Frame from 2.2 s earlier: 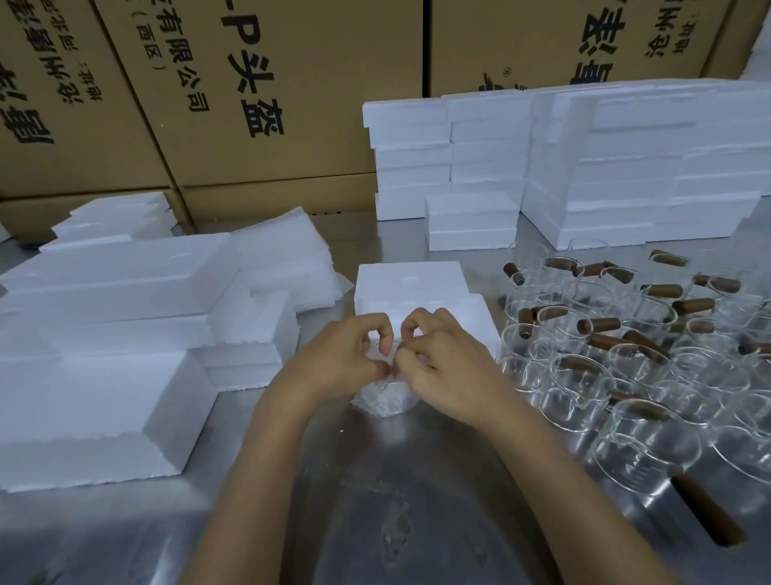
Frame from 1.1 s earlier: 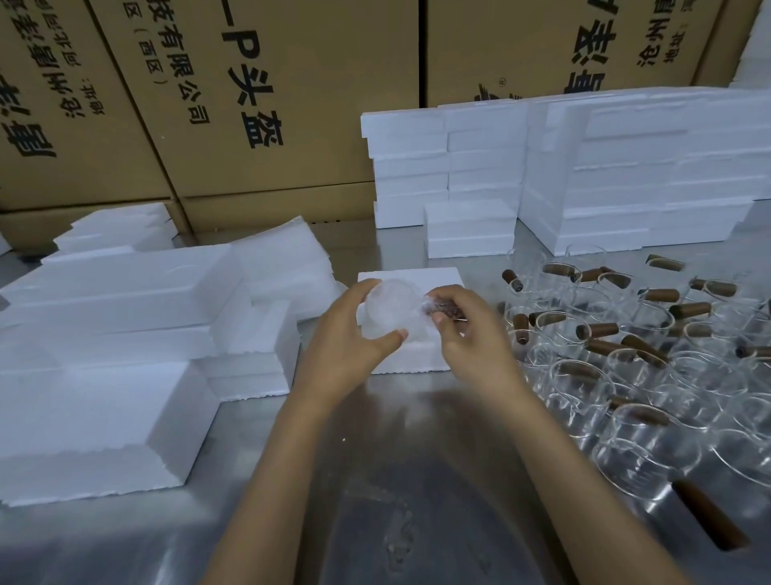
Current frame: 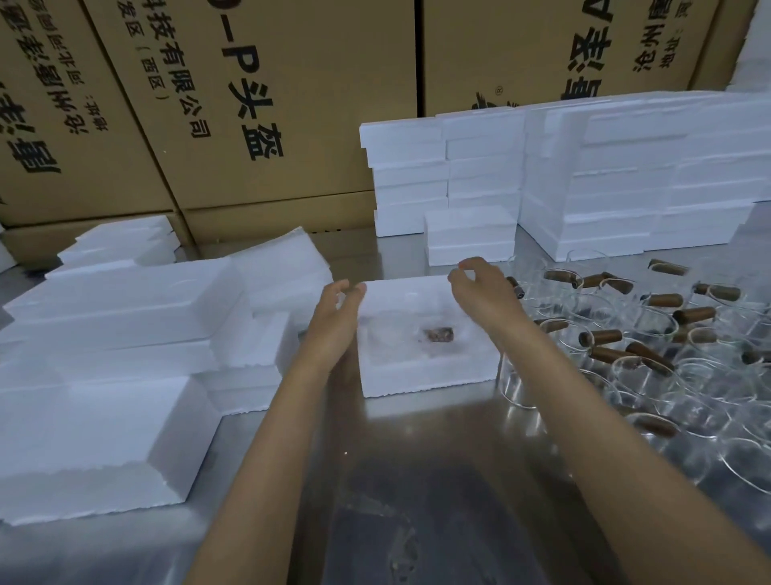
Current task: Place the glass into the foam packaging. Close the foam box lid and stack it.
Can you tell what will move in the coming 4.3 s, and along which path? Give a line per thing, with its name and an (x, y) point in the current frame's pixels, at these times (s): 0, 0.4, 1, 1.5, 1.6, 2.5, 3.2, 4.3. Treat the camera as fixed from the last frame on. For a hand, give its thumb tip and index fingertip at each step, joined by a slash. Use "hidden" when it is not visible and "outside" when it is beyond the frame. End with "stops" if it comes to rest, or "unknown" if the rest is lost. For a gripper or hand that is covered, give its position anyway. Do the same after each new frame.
white foam box base: (429, 365) (429, 365) (429, 365) (429, 365) (429, 365) (395, 345) (263, 346) (351, 272)
white foam box lid: (410, 296) (422, 256) (423, 320) (423, 321) (422, 321) (395, 294) (243, 292) (335, 213)
left hand: (362, 280)/(353, 279) (360, 236)/(342, 223) (374, 298)/(376, 305) (375, 304)/(382, 315) (374, 305)/(382, 315) (342, 253)/(332, 257) (208, 256)/(232, 240) (300, 195)/(305, 180)
right hand: (454, 275)/(451, 271) (455, 233)/(477, 228) (444, 289)/(485, 305) (445, 290)/(479, 287) (445, 290)/(480, 286) (432, 345)/(431, 250) (304, 334)/(310, 270) (370, 264)/(390, 203)

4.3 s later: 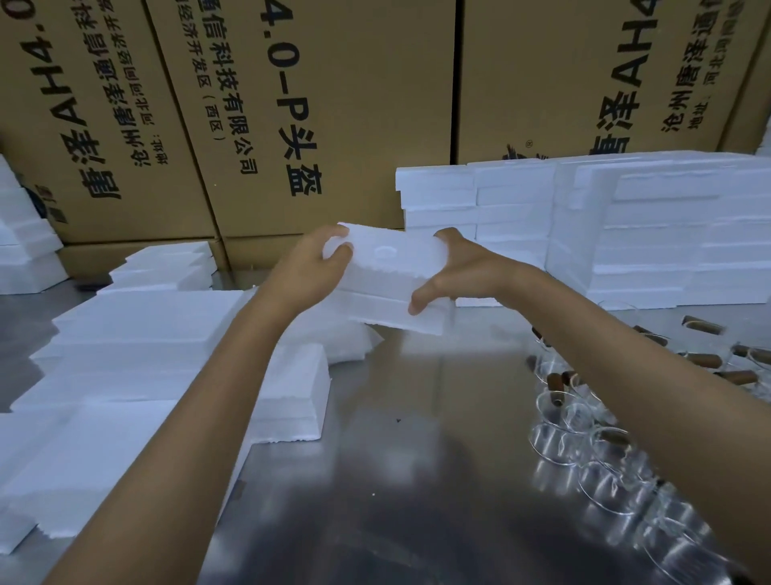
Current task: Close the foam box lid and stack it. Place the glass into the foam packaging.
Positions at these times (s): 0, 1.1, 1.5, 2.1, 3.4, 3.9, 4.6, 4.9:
white foam box base: (388, 312) (137, 323) (182, 305) stops
white foam box lid: (388, 264) (142, 261) (179, 255) stops
white foam box base: (503, 296) (503, 296) (503, 296) (503, 296) (446, 378) (442, 396) stops
white foam box lid: (499, 267) (499, 267) (499, 267) (499, 267) (440, 334) (445, 286) (448, 326) (457, 324)
left hand: (347, 238)/(350, 224) (80, 215)/(75, 223) (287, 196)/(284, 217) (458, 289)/(429, 284) (389, 337)/(379, 328) (391, 290)/(382, 285) (398, 319)/(397, 327) (424, 313)/(427, 310)
right hand: (407, 307)/(428, 248) (167, 310)/(259, 217) (300, 305)/(349, 251) (531, 281)/(564, 245) (457, 351)/(492, 306) (473, 301)/(499, 268) (535, 294)/(527, 292) (610, 307)/(595, 304)

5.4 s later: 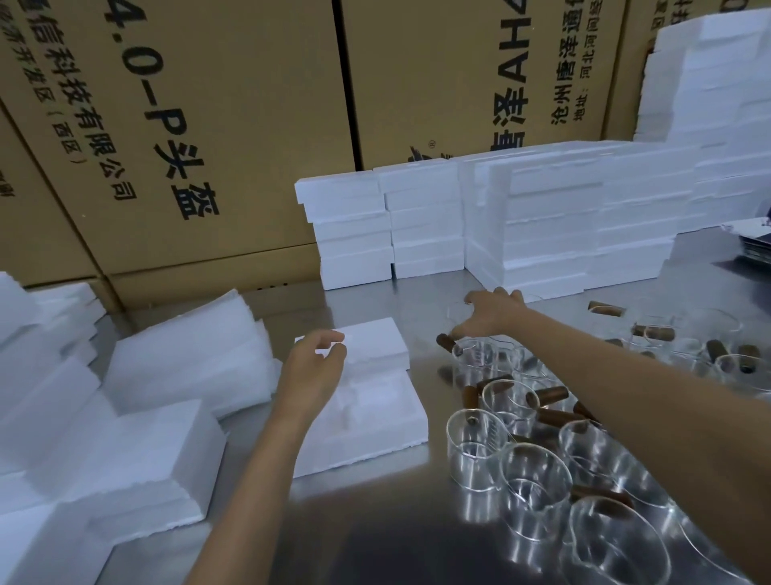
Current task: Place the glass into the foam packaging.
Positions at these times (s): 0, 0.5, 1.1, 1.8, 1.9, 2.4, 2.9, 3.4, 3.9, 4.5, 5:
glass cup with wooden handle: (472, 321) (358, 269) (295, 375) (314, 388) (309, 387) (364, 377) (330, 391) (341, 394) (341, 399) (334, 382) (317, 391)
left hand: (335, 341)/(344, 333) (346, 332)/(305, 275) (325, 393)/(280, 340) (335, 411)/(302, 357) (326, 406)/(295, 358) (352, 414)/(273, 343) (340, 418)/(312, 363) (350, 422)/(320, 363) (365, 442)/(315, 354) (345, 413)/(309, 360) (352, 402)/(299, 370)
right hand: (451, 332)/(466, 302) (340, 273)/(353, 252) (308, 363)/(330, 352) (321, 398)/(301, 395) (304, 409)/(329, 371) (372, 376)/(354, 373) (335, 405)/(362, 354) (336, 409)/(336, 381) (385, 367)/(376, 380) (379, 373)/(370, 375) (365, 379)/(345, 419)

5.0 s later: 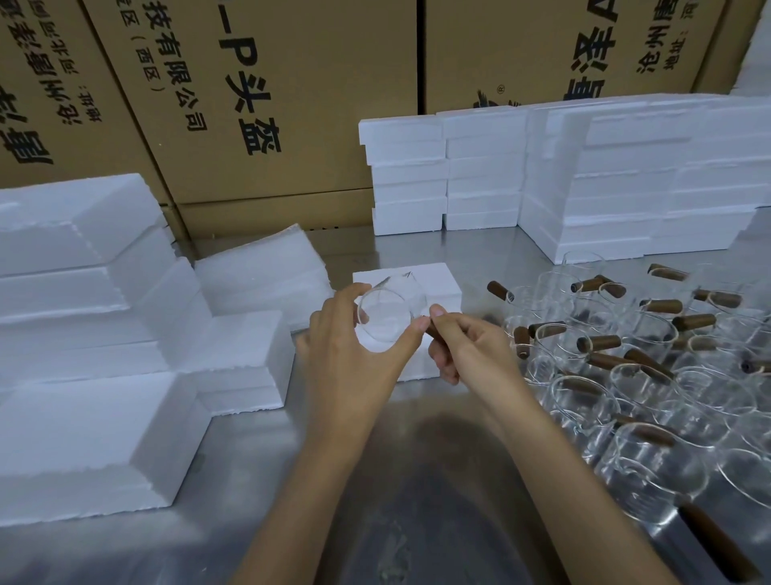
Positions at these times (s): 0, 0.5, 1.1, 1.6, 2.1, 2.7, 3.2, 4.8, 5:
glass cup with wooden handle: (392, 309) (426, 285) (448, 281) (478, 251) (415, 285) (411, 292) (414, 300) (387, 330) (385, 331)
clear bubble wrap bag: hidden (259, 266) (268, 268) (390, 324) (388, 326) (386, 334) (390, 286) (439, 352) (430, 353)
left hand: (426, 318)/(377, 289) (389, 278)/(354, 253) (277, 263)/(279, 263) (382, 313)/(388, 318) (368, 312)/(374, 329) (343, 311)/(371, 323) (377, 309)/(387, 301) (409, 295)/(383, 262) (413, 295)/(374, 272)
right hand: (434, 303)/(416, 335) (447, 306)/(431, 317) (463, 303)/(452, 311) (486, 280)/(462, 287) (432, 308)/(418, 325) (436, 308)/(431, 324) (432, 311)/(427, 333) unknown

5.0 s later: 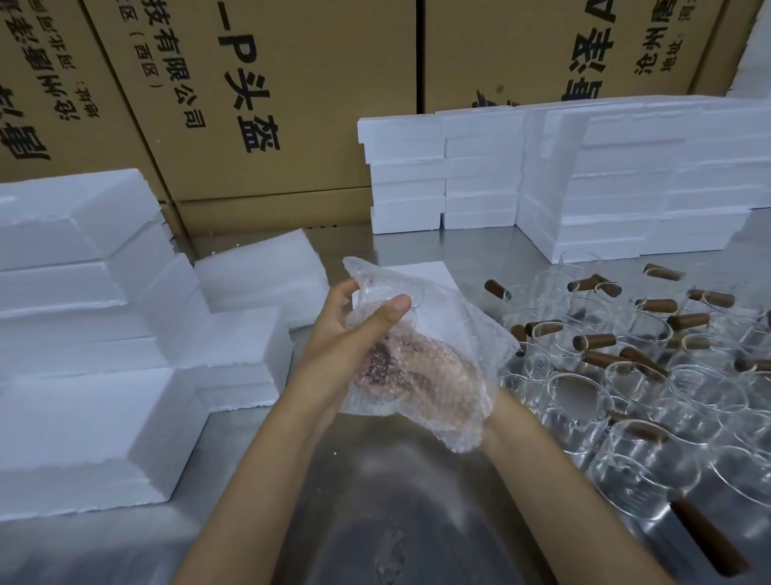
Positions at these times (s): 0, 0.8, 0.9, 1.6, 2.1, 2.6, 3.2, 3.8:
glass cup with wooden handle: (383, 328) (324, 307) (329, 305) (409, 343) (394, 386) (390, 389) (401, 394) (398, 385)
clear bubble wrap bag: (428, 350) (372, 283) (376, 279) (436, 305) (401, 348) (387, 371) (401, 394) (398, 385)
left hand: (411, 292)/(372, 269) (299, 264)/(333, 254) (299, 264)/(333, 251) (408, 343)/(400, 305) (417, 372)/(415, 346) (402, 383)/(394, 321) (388, 369)/(395, 396) (393, 388)/(395, 405)
right hand: (428, 370)/(413, 356) (410, 351)/(404, 315) (362, 364)/(359, 337) (437, 329)/(444, 340) (419, 364)/(430, 349) (396, 360)/(396, 374) (414, 336)/(406, 375) (434, 306)/(414, 354)

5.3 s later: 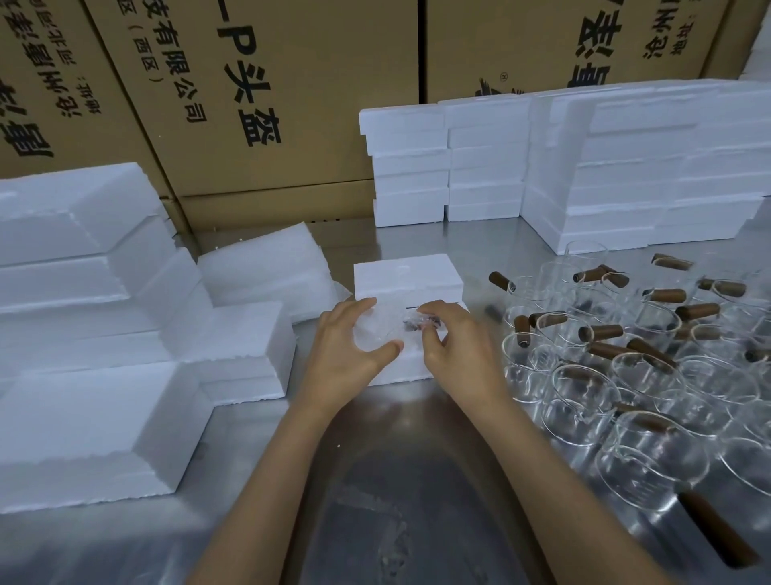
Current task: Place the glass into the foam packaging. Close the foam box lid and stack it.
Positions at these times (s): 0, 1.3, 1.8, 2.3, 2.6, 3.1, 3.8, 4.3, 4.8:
white foam box base: (406, 358) (406, 358) (406, 358) (406, 358) (406, 358) (398, 354) (396, 274) (397, 255) (411, 249)
white foam box lid: (407, 275) (387, 244) (387, 301) (394, 306) (398, 309) (396, 304) (401, 239) (396, 224) (412, 220)
left hand: (397, 338)/(374, 295) (394, 316)/(352, 278) (343, 286)/(361, 288) (349, 302)/(361, 297) (356, 310)/(370, 303) (354, 302)/(364, 298) (375, 235)/(370, 244) (369, 216)/(357, 223) (522, 176)/(506, 159)
right hand: (432, 322)/(421, 306) (415, 280)/(426, 224) (426, 341)/(417, 270) (428, 342)/(417, 270) (436, 345)/(421, 277) (432, 351)/(419, 262) (412, 276)/(405, 221) (410, 259)/(399, 201) (591, 174)/(602, 149)

